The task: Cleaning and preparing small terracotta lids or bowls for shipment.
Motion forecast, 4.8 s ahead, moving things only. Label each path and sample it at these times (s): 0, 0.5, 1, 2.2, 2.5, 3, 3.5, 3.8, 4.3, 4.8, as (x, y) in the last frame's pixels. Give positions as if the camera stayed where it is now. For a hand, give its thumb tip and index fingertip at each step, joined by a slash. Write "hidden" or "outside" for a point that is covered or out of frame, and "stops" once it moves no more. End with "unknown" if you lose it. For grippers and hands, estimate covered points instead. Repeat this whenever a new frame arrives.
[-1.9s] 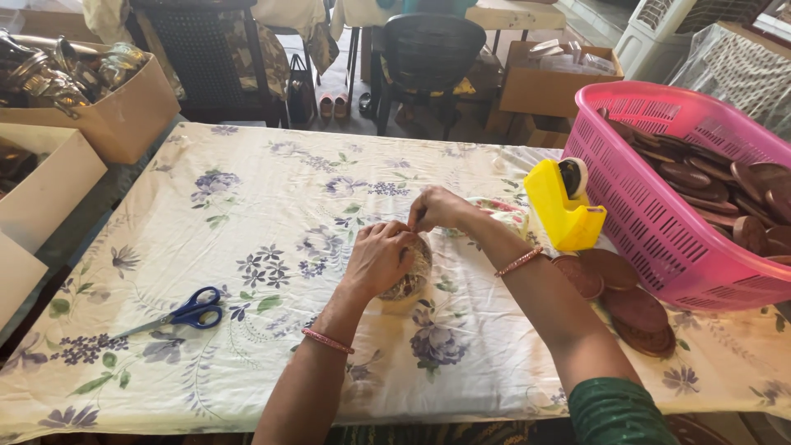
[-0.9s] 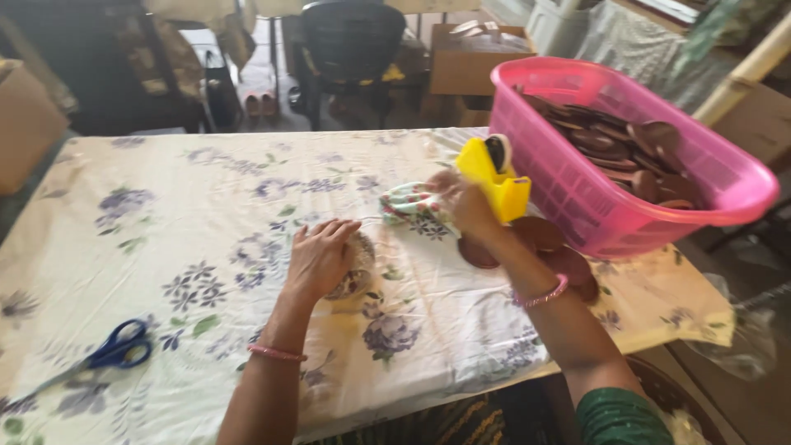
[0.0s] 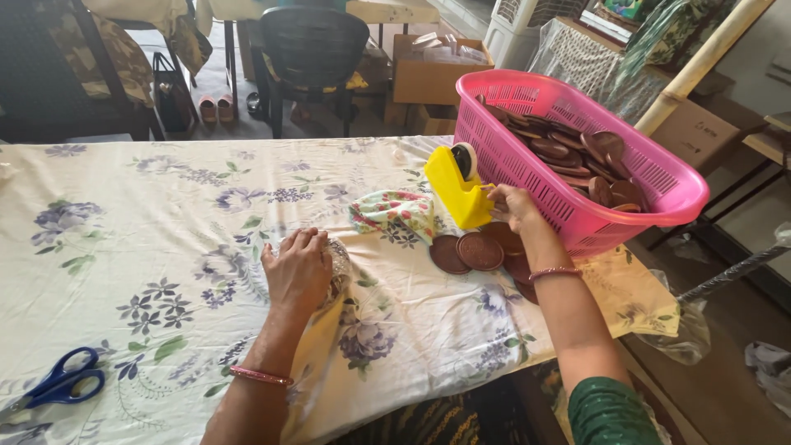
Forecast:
left hand: (324, 251)/(322, 232) (324, 256)/(326, 239) (320, 254)/(323, 240) (319, 257)/(316, 205) (291, 231)/(263, 226) (292, 226)/(258, 211) (302, 253)/(282, 238) (304, 251)/(292, 244) (289, 239)/(286, 242) (286, 234)/(287, 238)
right hand: (494, 189)/(490, 192) (489, 212)/(492, 216) (342, 218)/(330, 211) (336, 252)/(346, 234) (341, 232)/(337, 244) (336, 255)/(352, 241) (292, 232)/(300, 223) (295, 233)/(295, 231) (296, 253)/(290, 237) (304, 250)/(295, 243)

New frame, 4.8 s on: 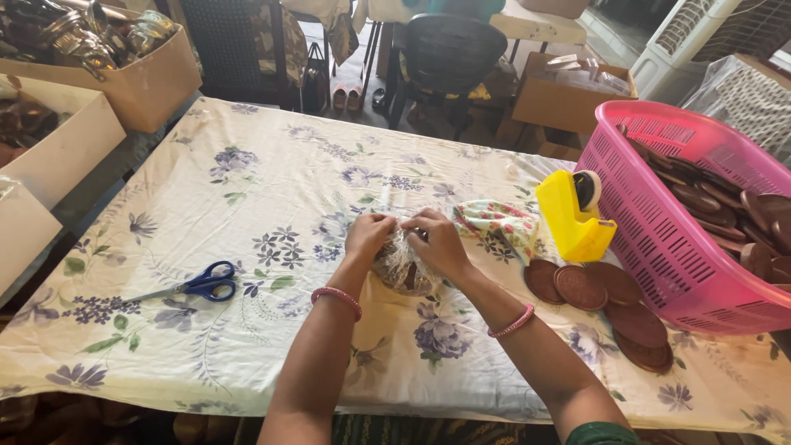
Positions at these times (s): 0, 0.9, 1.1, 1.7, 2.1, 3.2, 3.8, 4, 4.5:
left hand: (394, 217)/(393, 222) (403, 223)/(400, 223) (400, 223)/(398, 220) (417, 231)/(406, 230) (412, 248)/(405, 235) (425, 245)/(415, 221) (422, 240)/(413, 224) (421, 239)/(413, 222) (422, 241)/(416, 212)
right hand: (411, 234)/(404, 226) (408, 232)/(409, 205) (404, 227)/(407, 204) (414, 217)/(405, 207) (407, 220)/(403, 206) (606, 212)/(614, 221) (613, 217)/(604, 223) (610, 225)/(604, 225) (544, 214)/(542, 212)

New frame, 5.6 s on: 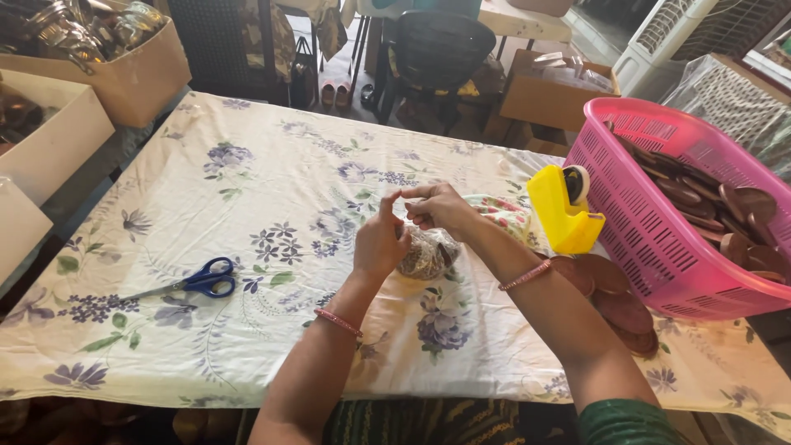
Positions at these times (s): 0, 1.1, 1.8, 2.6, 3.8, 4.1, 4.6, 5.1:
bubble-wrapped round bundle: (424, 250) (438, 249) (441, 249) (413, 192) (496, 115) (498, 115) (505, 169) (505, 169)
left hand: (407, 231)/(395, 190) (403, 233)/(381, 179) (397, 226)/(403, 196) (373, 204)/(367, 208) (387, 288)/(393, 256) (386, 290)/(392, 260) (372, 286)/(357, 246) outside
right hand: (405, 203)/(400, 196) (398, 223)/(427, 183) (431, 285)/(430, 242) (422, 158)/(413, 177) (497, 157)/(502, 144) (474, 173)/(494, 129) (612, 158)/(634, 149) unknown

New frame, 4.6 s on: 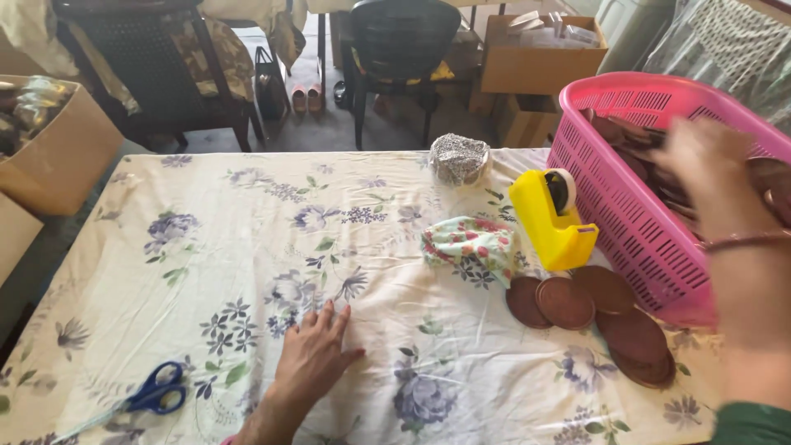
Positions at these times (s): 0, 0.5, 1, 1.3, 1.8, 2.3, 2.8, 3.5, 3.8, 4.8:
floral cleaning cloth: (471, 242) (471, 242) (430, 218) (411, 244) (397, 294) (378, 338) (411, 296) (402, 311) (398, 317) (406, 290)
brown bowl-shaped holder: hidden hidden outside outside (294, 364) (383, 334) (405, 315) (415, 333) (407, 315) (401, 308)
left hand: (362, 352)/(343, 304) outside outside outside (245, 361)/(244, 326) (350, 297)/(395, 299) (380, 301)/(400, 275) (410, 326)/(409, 272) (387, 302)/(400, 265) (374, 285)/(405, 277)

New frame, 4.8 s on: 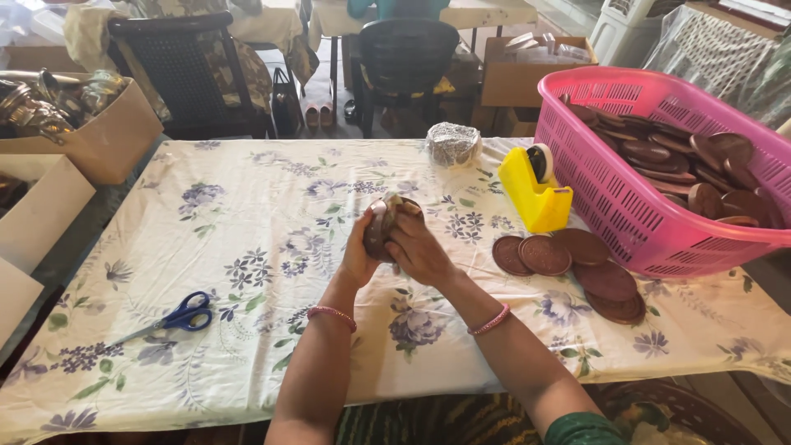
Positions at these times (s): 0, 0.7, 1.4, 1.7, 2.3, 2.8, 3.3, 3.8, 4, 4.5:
floral cleaning cloth: (391, 211) (400, 249) (385, 206) (397, 204) (391, 240) (386, 227) (382, 213) (382, 213) (383, 212) (392, 256)
brown bowl-shaped holder: (388, 227) (391, 227) (388, 226) (391, 229) (369, 224) (389, 228) (384, 224) (390, 227) (385, 231) (386, 240)
left hand: (366, 210)/(390, 208) (378, 219)/(391, 201) (367, 213)/(380, 199) (374, 217)/(382, 196) (355, 214)/(357, 192) (398, 235)/(378, 194) (361, 216)/(373, 202) (376, 224)/(380, 196) (360, 218)/(380, 205) (377, 224)/(382, 198)
right hand: (389, 248)/(389, 237) (397, 241)/(388, 218) (396, 241)/(387, 221) (397, 241)/(390, 215) (381, 255)/(381, 233) (387, 244)/(386, 207) (383, 240)/(373, 227) (390, 244)/(379, 216) (389, 245)/(379, 228) (391, 244)/(384, 231)

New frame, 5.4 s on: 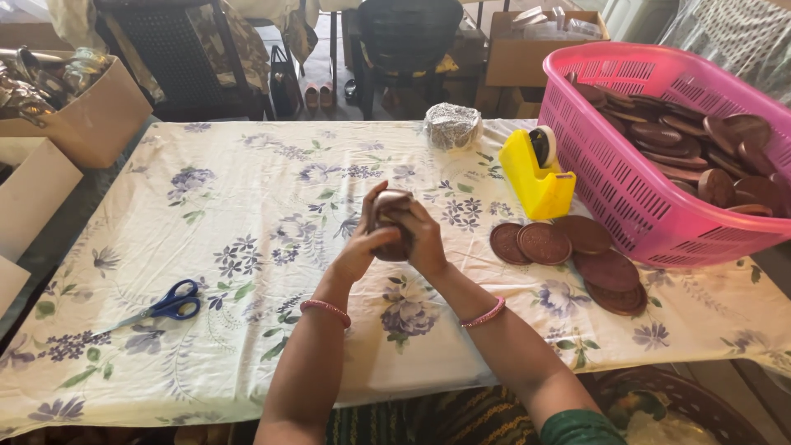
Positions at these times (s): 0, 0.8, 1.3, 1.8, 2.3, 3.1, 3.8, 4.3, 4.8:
floral cleaning cloth: hidden (386, 231) (407, 225) (401, 223) (393, 236) (407, 231) (404, 237) (399, 219) (394, 200)
brown bowl-shaped holder: (392, 225) (377, 211) (392, 221) (364, 207) (392, 223) stops
left hand: (388, 225)/(384, 183) (382, 206)/(370, 177) (389, 214)/(389, 188) (366, 201)/(361, 174) (371, 206)/(391, 203) (389, 221)/(386, 190) (392, 221)/(387, 183) (380, 209)/(388, 191) (369, 206)/(381, 189)
right hand: (392, 226)/(384, 211) (394, 220)/(392, 206) (412, 207)/(411, 183) (409, 217)/(410, 205) (399, 216)/(405, 207) (395, 232)/(389, 209) (394, 224)/(394, 209) (393, 231)/(392, 209) (392, 225)/(385, 202)

